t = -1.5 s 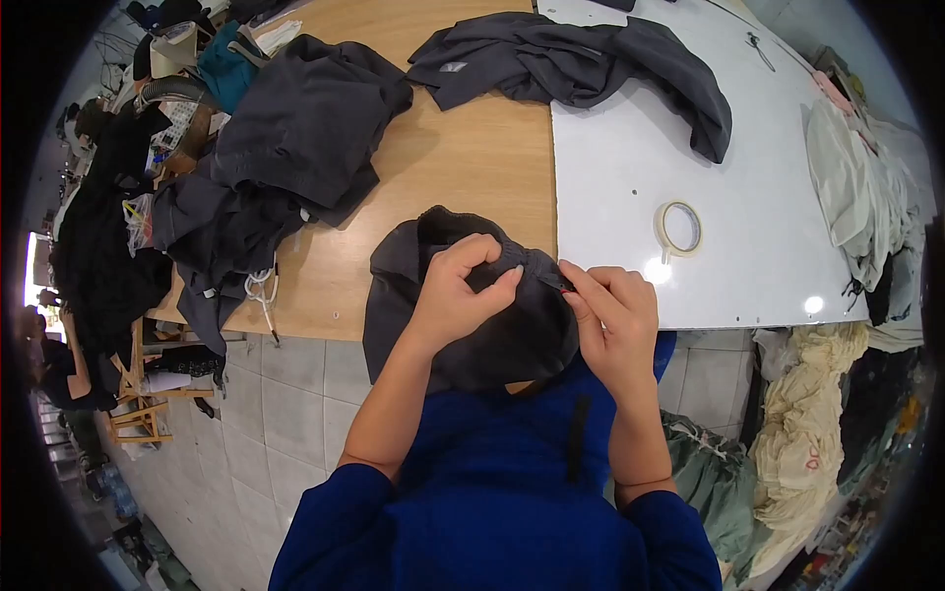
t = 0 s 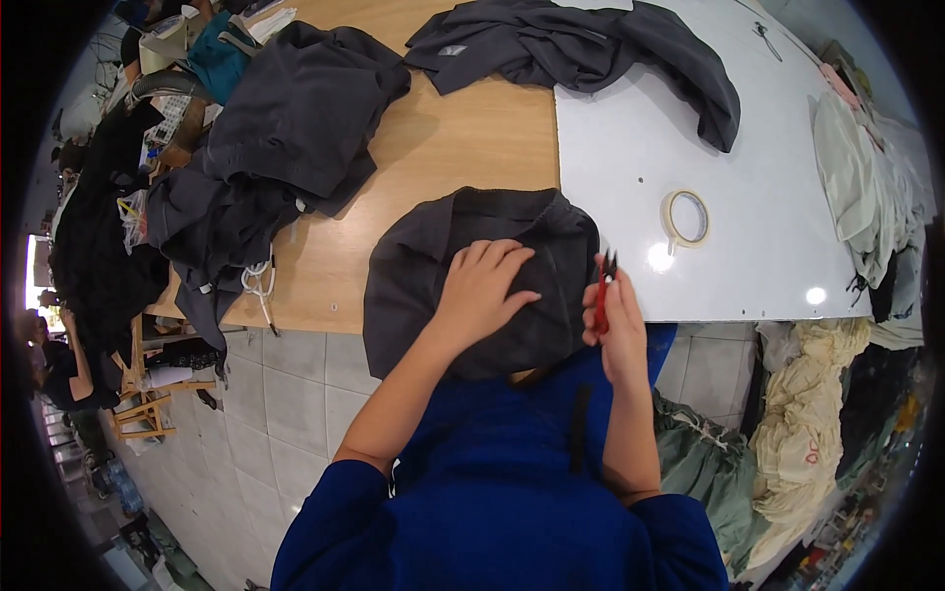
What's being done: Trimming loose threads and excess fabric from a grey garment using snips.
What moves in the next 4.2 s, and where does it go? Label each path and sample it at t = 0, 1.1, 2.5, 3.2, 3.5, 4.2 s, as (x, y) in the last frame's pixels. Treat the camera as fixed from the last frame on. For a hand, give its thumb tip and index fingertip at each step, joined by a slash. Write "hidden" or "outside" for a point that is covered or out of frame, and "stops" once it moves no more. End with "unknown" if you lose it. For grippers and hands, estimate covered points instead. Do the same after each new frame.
dark grey shorts: (495, 281) (499, 284) (509, 270) (516, 278) (513, 279) (489, 280)
red thread snips: (604, 293) (630, 280) (504, 325) (512, 320) (528, 315) (578, 287)
left hand: (530, 282)/(531, 258) (471, 257)/(468, 223) (428, 241)/(467, 232) (442, 248)/(486, 243) (441, 247)/(484, 238) (421, 282)/(405, 270)
right hand: (614, 282)/(598, 260) (640, 288)/(629, 263) (502, 336)/(502, 304) (513, 330)/(515, 304) (528, 325)/(531, 299) (560, 281)/(568, 261)

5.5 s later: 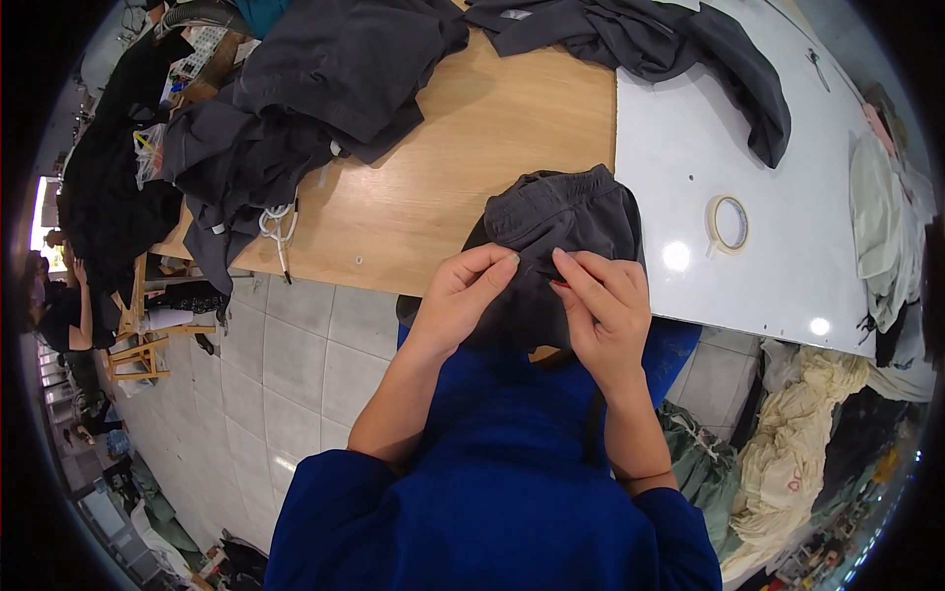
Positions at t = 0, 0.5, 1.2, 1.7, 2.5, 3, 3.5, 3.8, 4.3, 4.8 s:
dark grey shorts: (543, 244) (546, 246) (530, 255) (540, 252) (545, 235) (525, 244) (522, 225) stops
red thread snips: (558, 278) (561, 280) (642, 238) (681, 245) (647, 268) (623, 283) (669, 239) (583, 321) (570, 323) (655, 303)
left hand: (511, 262)/(523, 262) (516, 264)/(530, 264) (455, 211)/(443, 199) (437, 198)/(438, 188) (379, 240)/(379, 219) (471, 324)/(471, 336) (523, 278)/(529, 286) (541, 267)/(535, 284) (546, 275)/(536, 285) (502, 263)/(507, 268)
right hand: (561, 285)/(558, 255) (565, 283)/(559, 266) (629, 229)/(643, 221) (674, 230)/(680, 218) (688, 327)/(675, 312) (614, 260)/(607, 235) (620, 225)/(629, 191) (570, 321)/(584, 287) (571, 328)/(577, 302) (647, 313)/(653, 289)

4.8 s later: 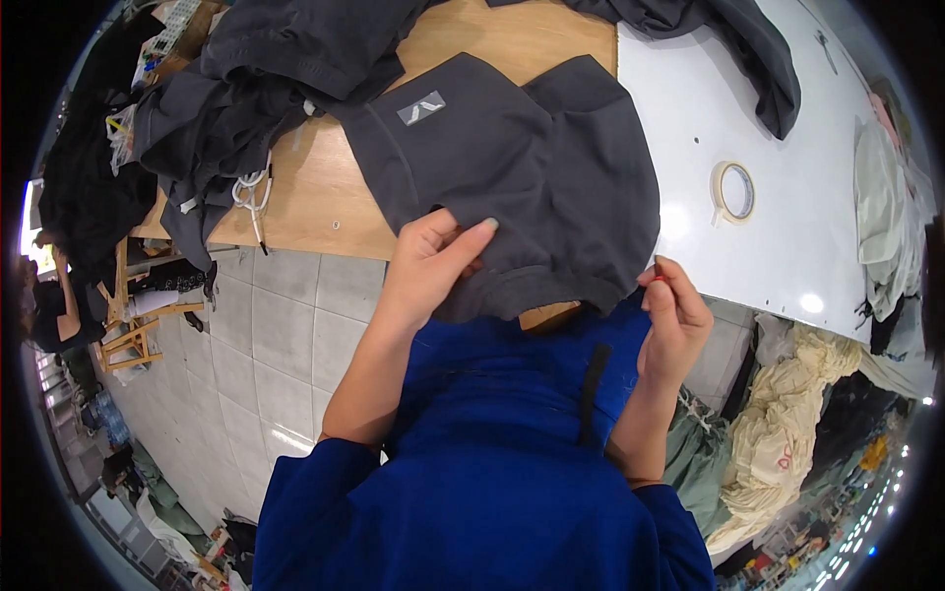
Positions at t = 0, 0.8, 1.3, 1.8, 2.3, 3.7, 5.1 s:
dark grey shorts: (517, 185) (501, 191) (493, 183) (478, 179) (478, 180) (484, 188) (522, 130)
red thread snips: (657, 272) (638, 212) (563, 215) (493, 233) (494, 233) (543, 208) (678, 207)
left hand: (489, 225)/(495, 229) (386, 236)/(377, 224) (406, 208)/(399, 194) (429, 232)/(376, 175) (432, 235)/(376, 170) (429, 234)/(395, 168) (434, 246)/(452, 191)
right hand: (649, 282)/(656, 257) (622, 203)/(640, 185) (564, 224)/(553, 184) (507, 240)/(481, 210) (508, 241)/(484, 212) (533, 212)/(525, 176) (660, 191)/(674, 172)

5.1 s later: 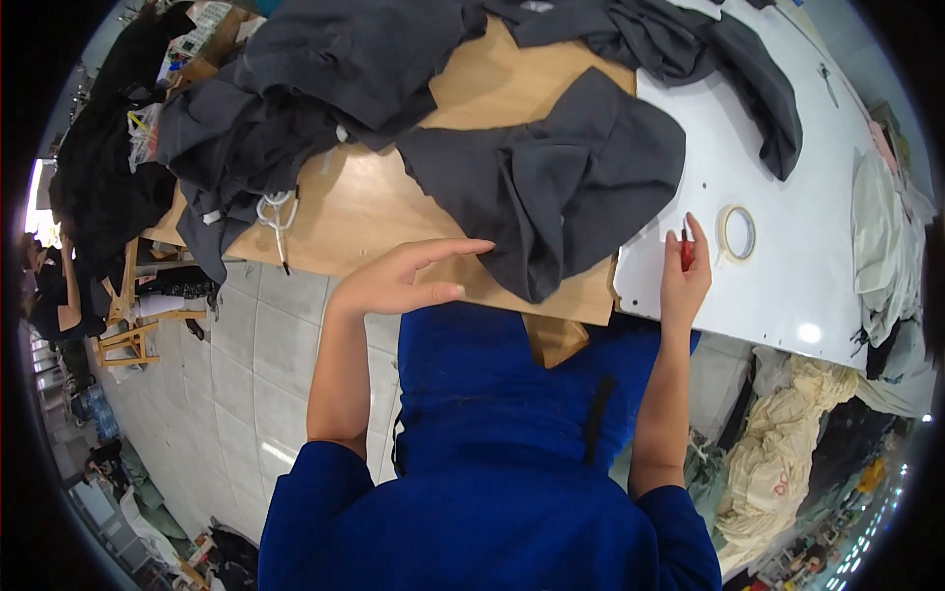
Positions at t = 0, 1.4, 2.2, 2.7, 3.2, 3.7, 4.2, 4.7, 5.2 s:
dark grey shorts: (554, 177) (577, 196) (585, 208) (584, 212) stops
red thread snips: (687, 250) (638, 328) (627, 303) (620, 304) (623, 312) (621, 311) (639, 320) (624, 306) (627, 308)
left hand: (466, 282)/(485, 230) (545, 235)/(565, 232) (558, 266)/(576, 262) (556, 273)/(575, 269) (568, 283)/(577, 271) (572, 287)/(581, 275) stops
right hand: (671, 235)/(684, 217) (617, 324)/(638, 293) (617, 311)/(640, 282) (612, 313)/(633, 286) (612, 320)/(636, 294) (612, 319)/(635, 294) (618, 321)/(648, 294) (614, 313)/(636, 286) (616, 313)/(638, 286)

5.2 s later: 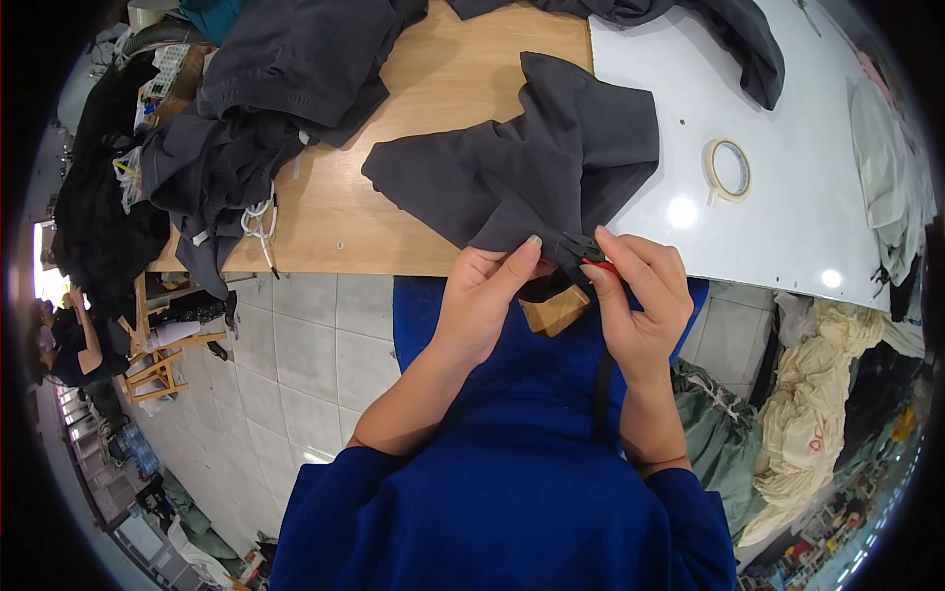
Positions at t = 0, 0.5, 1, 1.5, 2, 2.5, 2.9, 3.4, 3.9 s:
dark grey shorts: (532, 168) (530, 169) (529, 169) (544, 175) (540, 204) (539, 202) (548, 196) (546, 202) hidden
red thread snips: (596, 259) (595, 267) (617, 276) (634, 282) (653, 272) (633, 311) (643, 290) (613, 276) (601, 274)
left hand: (526, 244)/(549, 231) (530, 246)/(549, 232) (524, 244)/(545, 234) (539, 277)/(526, 210) (515, 223)/(526, 270) (520, 241)/(551, 251) (515, 228)/(538, 213) (519, 233)/(524, 201) unknown
right hand: (588, 266)/(603, 232) (587, 275)/(603, 241) (576, 286)/(610, 236) (599, 258)/(588, 264) (603, 252)/(618, 231) (587, 302)/(588, 293) (634, 311)/(632, 251) (590, 286)/(607, 250) (586, 289)/(607, 254)

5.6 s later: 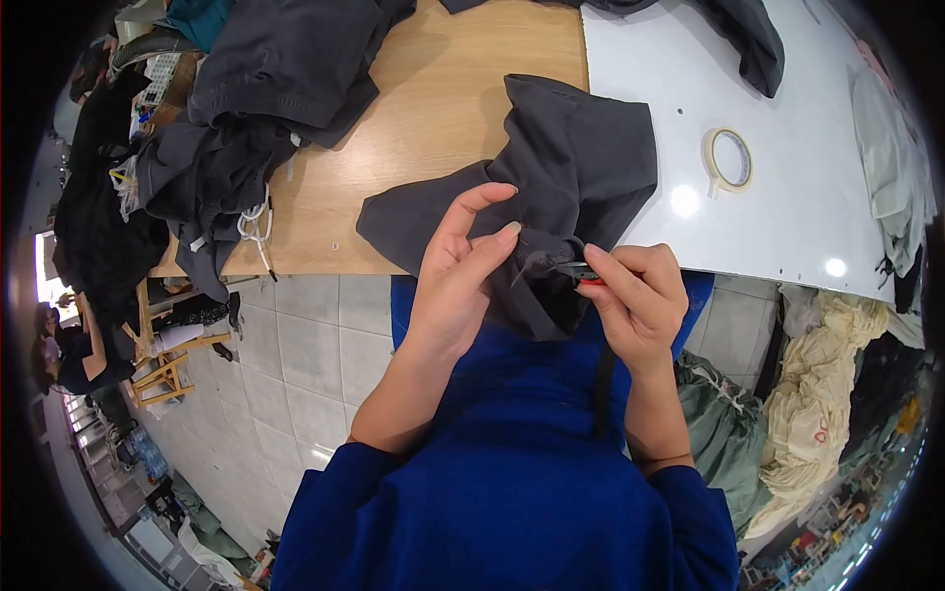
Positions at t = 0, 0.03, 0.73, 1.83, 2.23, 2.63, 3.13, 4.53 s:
red thread snips: (585, 272) (585, 274) (589, 281) (597, 285) (612, 290) (595, 299) (590, 300) (586, 255)
left hand: (507, 232)/(506, 189) (508, 232)/(506, 189) (509, 243)/(501, 193) (527, 260)/(504, 195) (530, 258)/(514, 192) (531, 257)/(518, 185) (533, 260)/(523, 187) (400, 196)/(370, 147)
right hand: (576, 292)/(588, 249) (576, 292)/(589, 251) (585, 295)/(598, 260) (597, 296)/(609, 264) (601, 301)/(615, 263) (596, 309)/(596, 272) (595, 312)/(593, 279) (558, 253)/(558, 225)

